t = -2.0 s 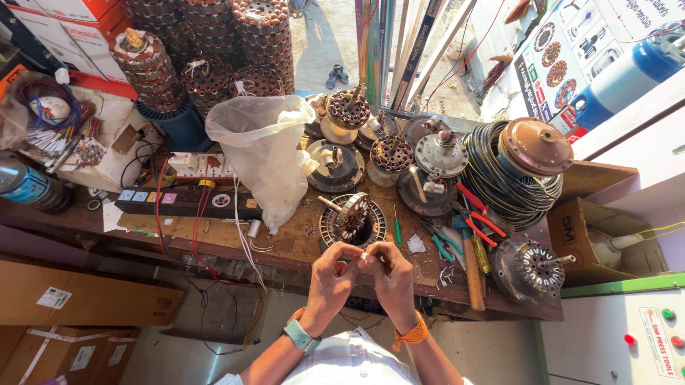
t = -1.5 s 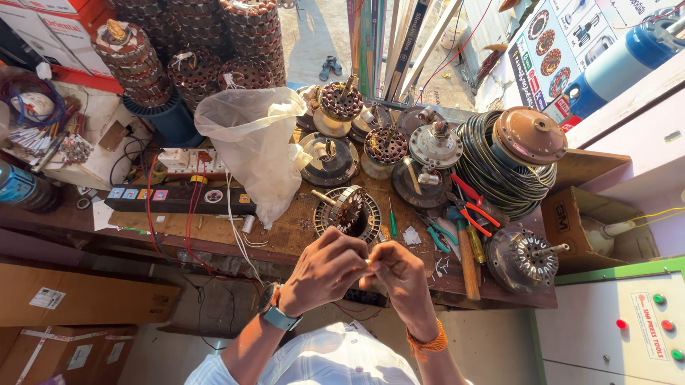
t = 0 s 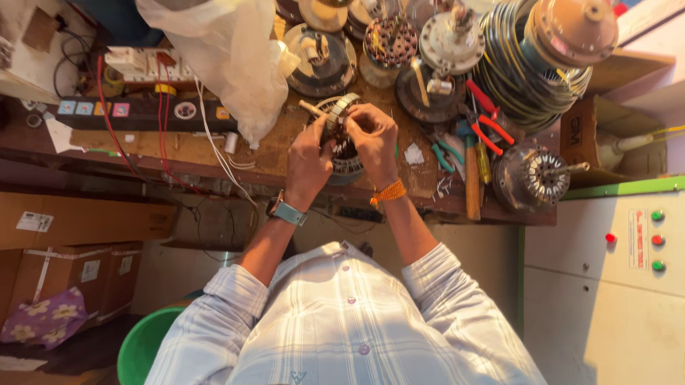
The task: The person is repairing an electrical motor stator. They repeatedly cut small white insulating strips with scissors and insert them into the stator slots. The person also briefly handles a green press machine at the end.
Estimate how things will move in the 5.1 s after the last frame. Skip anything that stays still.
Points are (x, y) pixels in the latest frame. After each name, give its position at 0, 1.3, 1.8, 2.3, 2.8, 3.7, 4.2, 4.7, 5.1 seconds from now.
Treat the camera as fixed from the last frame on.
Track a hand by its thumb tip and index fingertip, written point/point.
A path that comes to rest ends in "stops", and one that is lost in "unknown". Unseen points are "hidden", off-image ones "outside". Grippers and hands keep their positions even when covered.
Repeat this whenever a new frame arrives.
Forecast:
steel scissors: hidden (391, 172) (391, 172) (391, 172) (391, 172) (391, 172) (391, 172) (391, 172) (391, 187)
small white insulating strip: hidden hidden hidden hidden hidden (416, 161) (385, 187) (372, 186) (355, 181)
left hand: (331, 144)/(327, 115) (331, 148)/(328, 117) (332, 147)/(330, 116) (355, 134)/(340, 105) (349, 125)/(339, 99) (342, 119)/(328, 106) (388, 188)/(386, 177) (378, 192)/(379, 180) (349, 178)/(353, 176)
right hand: (349, 119)/(351, 121) (348, 130)/(349, 124) (348, 129)/(351, 122) (376, 157)/(378, 149) (425, 164)/(425, 164) (415, 161)/(413, 161) (383, 191)/(385, 187) (396, 184)/(400, 183) (394, 214)/(406, 194)

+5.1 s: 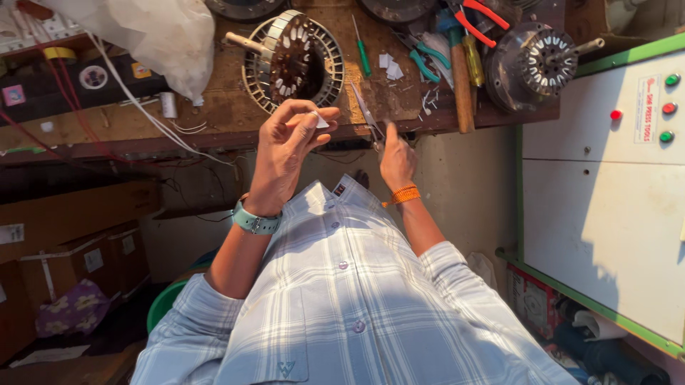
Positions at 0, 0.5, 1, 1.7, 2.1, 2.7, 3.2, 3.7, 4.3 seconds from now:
steel scissors: (367, 115) (353, 139) (329, 147) (302, 152) (301, 154) (344, 143) (347, 105) hidden hidden
small white insulating strip: (320, 121) (320, 108) (306, 109) (286, 117) (286, 125) (278, 115) (279, 125) (323, 125) (321, 108)
left hand: (312, 119)/(317, 115) (314, 108)/(306, 97) (304, 107)/(307, 98) (275, 107)/(283, 104) (277, 114)/(284, 113) (269, 105)/(269, 100) (277, 126)/(266, 112) (318, 134)/(299, 90) (320, 112)/(318, 109)
right hand: (378, 140)/(387, 115) (363, 202)/(329, 171) (349, 214)/(310, 185) (339, 215)/(315, 198) (340, 214)/(326, 203) (353, 169)/(343, 167) (344, 103)/(348, 94) (330, 122)/(328, 116) (326, 111)/(329, 102)

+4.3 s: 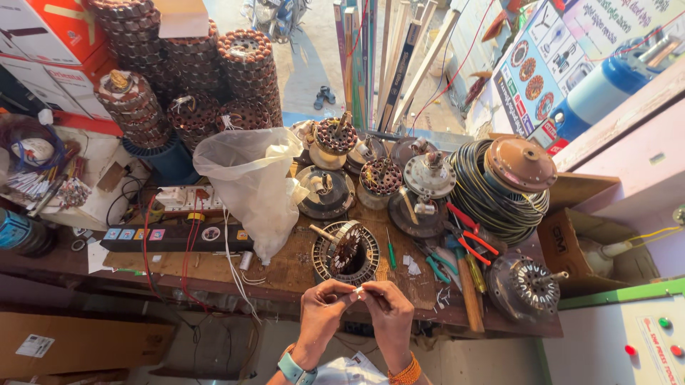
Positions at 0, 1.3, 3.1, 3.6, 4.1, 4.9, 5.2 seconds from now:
small white insulating strip: (359, 291) (355, 306) hidden hidden hidden hidden outside
left hand: (357, 294)/(355, 292) (358, 298)/(342, 308) unknown
right hand: (363, 294)/(366, 288) (356, 311)/(359, 305) outside outside outside outside outside

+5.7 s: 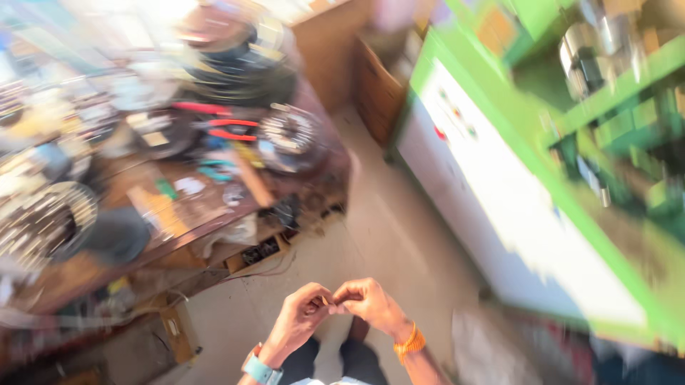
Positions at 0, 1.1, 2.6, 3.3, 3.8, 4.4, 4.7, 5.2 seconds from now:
steel scissors: hidden hidden (17, 260) (21, 273) (31, 280) (47, 282) (133, 187) (119, 229)
small white insulating strip: (330, 303) (51, 306) (36, 239) (16, 252) outside (12, 269) (21, 266) (35, 280)
left hand: (331, 310)/(330, 304) (47, 306)/(49, 298) (25, 237)/(45, 228) (4, 254)/(20, 245) outside/(1, 257) outside/(9, 261) (12, 268)/(17, 254) (29, 283)/(27, 285)
right hand: (338, 309)/(333, 305) (141, 233)/(146, 218) (11, 317)/(51, 307) (36, 331)/(54, 319) (55, 334)/(76, 324) (82, 323)/(89, 319) (137, 226)/(149, 218) (124, 228)/(131, 223)

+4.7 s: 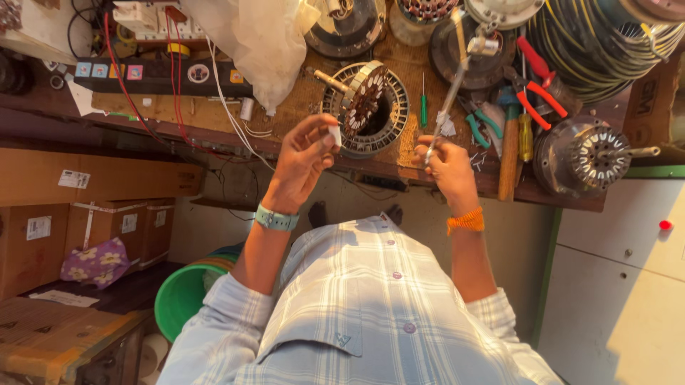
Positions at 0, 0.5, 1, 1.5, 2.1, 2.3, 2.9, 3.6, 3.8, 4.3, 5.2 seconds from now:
slotted motor stator with shaft: (364, 96) (364, 96) (364, 96) (364, 96) (364, 96) (364, 96) (366, 93) (368, 90) (373, 84) (374, 120) outside
steel scissors: (444, 113) (403, 143) (403, 143) (403, 143) (403, 143) (403, 143) (403, 143) (403, 143) (403, 143) hidden hidden
small white insulating strip: (335, 136) (334, 154) (371, 133) (384, 133) (377, 154) (371, 162) (367, 108) hidden hidden hidden hidden
left hand: (332, 136)/(334, 119) (329, 153)/(326, 154) (366, 136)/(363, 137) (381, 149)/(382, 123) (380, 144)/(363, 151) (365, 151)/(358, 159) (353, 125)/(340, 96) (371, 100)/(357, 76) (371, 91)/(360, 71) (348, 111)/(348, 95) (656, 380)/(622, 374)
right hand: (414, 148)/(414, 138) (402, 141)/(401, 135) (377, 134)/(382, 122) (390, 132)/(391, 134) (379, 157)/(381, 146) (374, 165)/(378, 158) (372, 111)/(375, 110) (408, 150)/(405, 143) (431, 190)/(428, 184) (481, 263)/(468, 255) outside

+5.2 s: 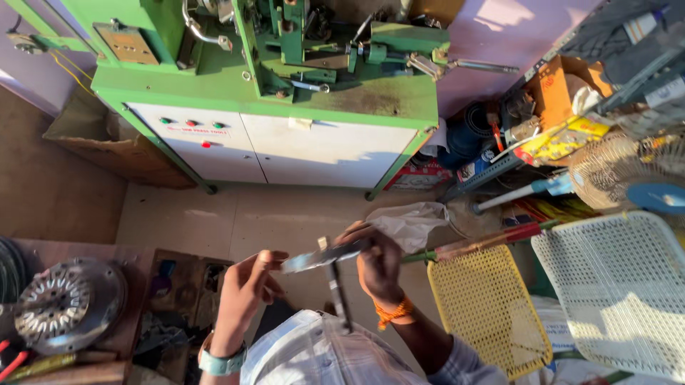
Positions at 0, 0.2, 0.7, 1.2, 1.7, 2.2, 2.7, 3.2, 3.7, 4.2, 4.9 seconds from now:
slotted motor stator with shaft: (326, 257) (367, 174) outside (296, 8) outside (316, 28) (321, 48) (325, 47) (316, 35) (313, 26) (313, 26)
left hand: (265, 255)/(284, 257) (292, 212)/(292, 211) (263, 95)/(268, 98) (217, 101)/(226, 101) (252, 77)/(253, 82) (320, 60)/(326, 66) (331, 70)/(337, 74) (329, 76)/(335, 77) (275, 67)/(277, 64) (250, 36)/(250, 36) (233, 10)/(246, 5)
right hand: (369, 249)/(345, 239) (411, 179)/(391, 173) outside/(373, 6) (332, 12)/(328, 21) outside outside outside/(335, 8) (350, 2)/(341, 19) (375, 38)/(377, 44) (426, 77)/(423, 79) (401, 57)/(394, 58)

